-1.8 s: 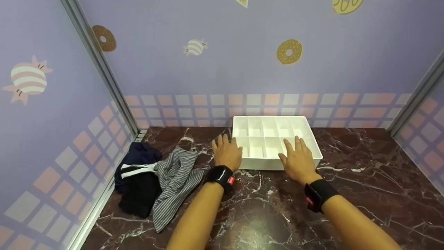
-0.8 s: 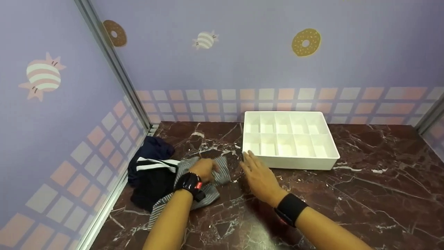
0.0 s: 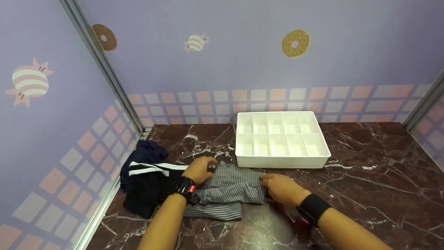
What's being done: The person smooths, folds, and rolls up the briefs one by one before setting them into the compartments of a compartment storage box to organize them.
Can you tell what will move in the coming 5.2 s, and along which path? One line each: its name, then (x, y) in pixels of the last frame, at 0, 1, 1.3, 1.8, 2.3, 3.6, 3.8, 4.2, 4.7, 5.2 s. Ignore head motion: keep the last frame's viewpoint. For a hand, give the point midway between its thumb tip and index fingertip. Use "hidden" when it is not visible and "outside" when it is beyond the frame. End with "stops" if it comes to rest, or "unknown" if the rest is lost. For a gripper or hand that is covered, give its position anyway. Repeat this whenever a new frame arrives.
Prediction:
gray striped briefs: (228, 190) (270, 197) (272, 195) (273, 195) (271, 185) (259, 187) (259, 187) (263, 185) (260, 181) (260, 194)
left hand: (215, 167) (240, 205) (229, 202) (229, 203) (228, 170) (237, 193) (234, 194) (237, 192) (263, 198) (258, 228)
right hand: (261, 183) (285, 176) (293, 192) (309, 195) (307, 175) (300, 185) (307, 180) (317, 161) (295, 173) (296, 179)

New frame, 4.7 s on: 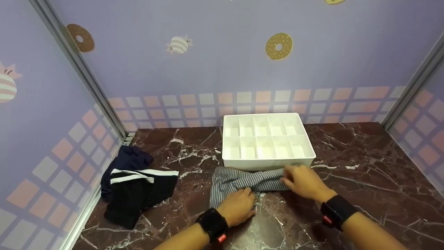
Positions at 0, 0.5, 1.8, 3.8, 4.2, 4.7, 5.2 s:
gray striped briefs: (246, 185) (247, 199) (246, 202) (251, 206) stops
left hand: (251, 202) (245, 233) (225, 191) (224, 191) (224, 191) (225, 191) (229, 190)
right hand: (281, 176) (283, 181) (290, 186) (308, 204) (289, 181) (298, 181) (296, 188)

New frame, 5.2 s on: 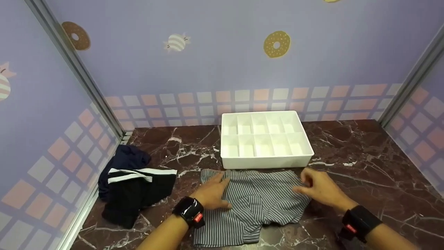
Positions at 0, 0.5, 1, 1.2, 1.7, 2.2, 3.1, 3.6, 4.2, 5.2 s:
gray striped briefs: (251, 203) (251, 203) (250, 205) (254, 205) (253, 206) (263, 207) (261, 205) (262, 204) (258, 205) (263, 210)
left hand: (228, 189) (231, 197) (232, 197) (231, 198) (231, 200) (238, 204) (254, 223) (256, 228) (289, 244) (230, 215)
right hand: (295, 185) (292, 221) unknown

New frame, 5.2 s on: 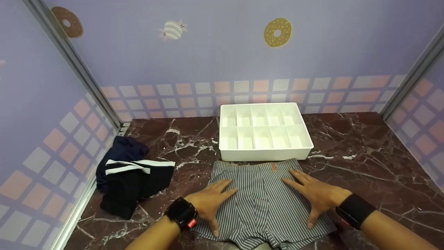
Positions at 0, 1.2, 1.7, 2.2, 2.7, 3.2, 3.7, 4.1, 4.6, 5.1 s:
gray striped briefs: (261, 202) (263, 201) (263, 201) (255, 203) (253, 200) (258, 200) (278, 199) (289, 199) (293, 195) (293, 191)
left hand: (228, 207) (224, 178) (216, 183) (203, 213) (199, 223) (209, 219) (247, 213) (280, 215) (306, 212) (328, 218)
right hand: (291, 198) (289, 177) (278, 173) (215, 164) (216, 160) (227, 149) (243, 145) (265, 146) (286, 145) (298, 149)

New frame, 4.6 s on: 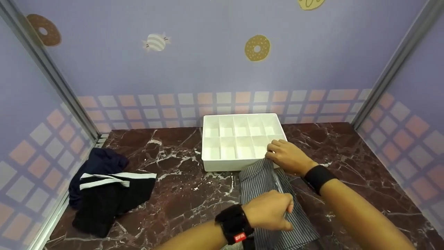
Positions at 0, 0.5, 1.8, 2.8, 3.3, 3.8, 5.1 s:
gray striped briefs: (274, 203) (274, 199) (285, 210) (280, 214) (260, 213) (248, 209) (241, 204)
left hand: (286, 219) (306, 224) (277, 207) (257, 229) (228, 216) (221, 191) (218, 206)
right hand: (267, 154) (277, 157) (278, 170) (262, 179) (265, 180) (265, 191) (262, 207)

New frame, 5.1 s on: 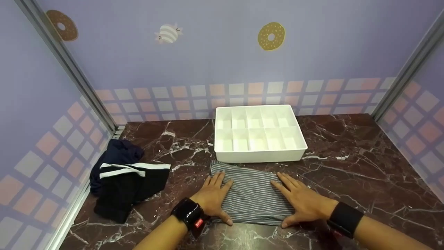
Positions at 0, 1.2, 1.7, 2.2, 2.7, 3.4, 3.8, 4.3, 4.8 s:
left hand: (231, 197) (231, 217) (221, 227) (222, 228) (226, 194) (221, 194) (229, 204) (228, 211) (229, 213)
right hand: (275, 199) (280, 214) (289, 220) (285, 222) (280, 181) (282, 180) (277, 189) (280, 201) (282, 206)

